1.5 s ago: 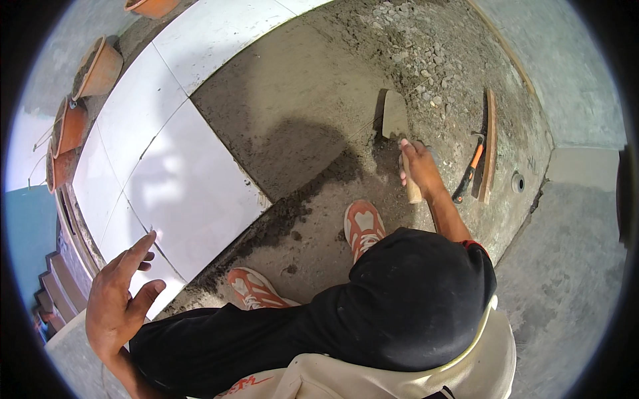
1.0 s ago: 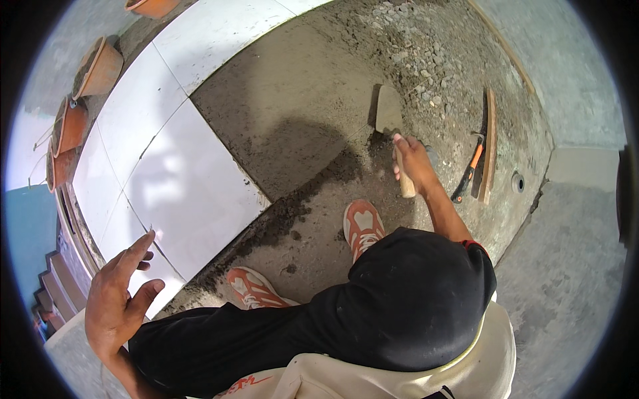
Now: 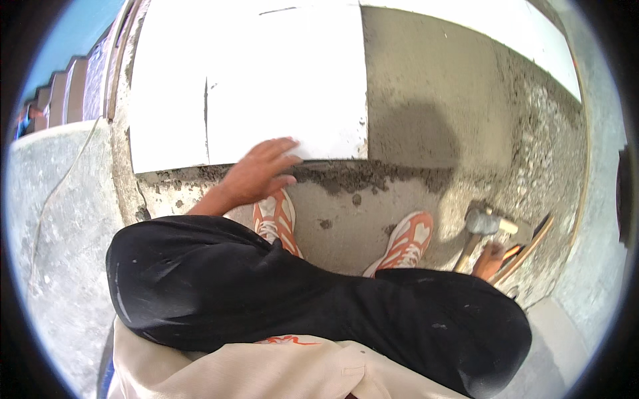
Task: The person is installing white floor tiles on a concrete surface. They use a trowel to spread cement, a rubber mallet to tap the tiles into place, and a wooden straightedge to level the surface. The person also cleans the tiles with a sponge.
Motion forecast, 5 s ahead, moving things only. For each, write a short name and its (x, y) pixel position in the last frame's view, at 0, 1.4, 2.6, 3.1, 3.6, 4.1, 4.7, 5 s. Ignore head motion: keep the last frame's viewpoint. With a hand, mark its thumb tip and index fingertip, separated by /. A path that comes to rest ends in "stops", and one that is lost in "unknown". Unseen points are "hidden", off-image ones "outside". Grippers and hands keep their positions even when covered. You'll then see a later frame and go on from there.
wide paintbrush with orange-tipped handle: hidden (141, 267) (150, 308) (171, 135) (523, 69) (541, 86) (177, 25) (217, 9)
left hand: (294, 180)/(299, 156) (139, 260)/(140, 268) (146, 312)/(149, 312) (173, 154)/(165, 142) (115, 196)/(135, 157) (149, 326)/(155, 253) (91, 274)/(108, 222) (94, 270)/(113, 217)
right hand: (493, 244)/(492, 246) (462, 13)/(466, 19) (431, 69)/(427, 63) (194, 128)/(176, 110) (533, 65)/(531, 63) (548, 86)/(548, 89) (171, 26)/(181, 16) (214, 7)/outside

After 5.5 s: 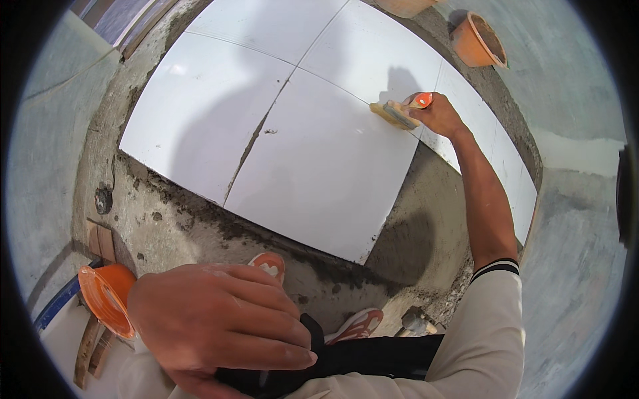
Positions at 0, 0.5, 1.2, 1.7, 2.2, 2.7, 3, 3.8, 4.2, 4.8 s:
wide paintbrush with orange-tipped handle: (404, 111) (443, 142) (340, 247) (89, 303) (100, 317) (192, 112) (289, 44) (229, 156) (205, 213) (97, 301)
left hand: outside/(299, 358) outside/(325, 370) (309, 275)/(329, 230) (88, 298)/(85, 301) (91, 315)/(89, 318) (186, 106)/(185, 105) (294, 41)/(284, 39) (235, 151)/(222, 151) (212, 205)/(199, 206) (94, 298)/(94, 300)
right hand: (411, 113)/(414, 106) (448, 146)/(449, 137) (339, 249)/(343, 235) (316, 164)/(315, 147) (380, 149)/(374, 142) (456, 243)/(449, 241) (471, 259)/(467, 255) (479, 261)/(477, 256) (486, 264)/(483, 257) (454, 243)/(450, 236)

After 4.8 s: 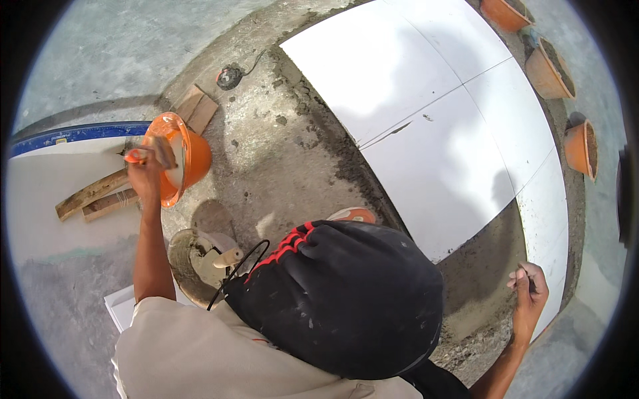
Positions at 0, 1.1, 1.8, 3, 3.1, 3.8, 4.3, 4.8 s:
wide paintbrush with orange-tipped handle: (152, 154) (390, 74) (377, 138) (148, 157) (137, 151) (420, 52) (435, 65) (354, 109)
left hand: (152, 149)/(149, 152) (384, 81)/(390, 70) (359, 147)/(374, 149) (140, 151)/(141, 154) (140, 149)/(136, 153) (415, 43)/(409, 43) (433, 57)/(427, 57) (353, 102)/(346, 100)
right hand: (522, 271)/(519, 266) (511, 273)/(510, 271) (514, 280)/(511, 277) (524, 269)/(520, 268) (522, 269)/(518, 267) (517, 285)/(515, 283) (509, 294)/(507, 293) (513, 292)/(512, 289)

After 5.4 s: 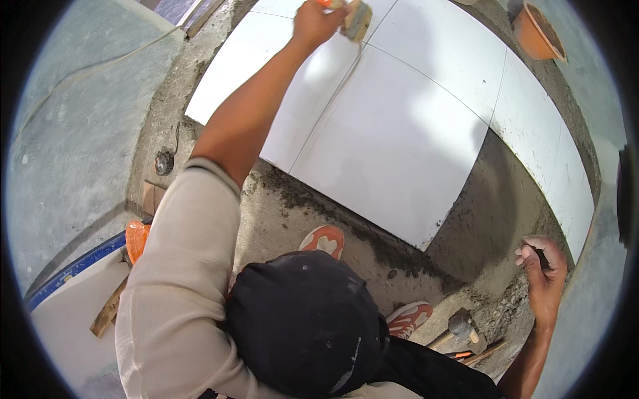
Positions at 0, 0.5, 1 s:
wide paintbrush with orange-tipped handle: (346, 13) (358, 47) (291, 144)
left hand: (345, 10)/(340, 7) (364, 44)/(351, 40) (290, 143)/(288, 139)

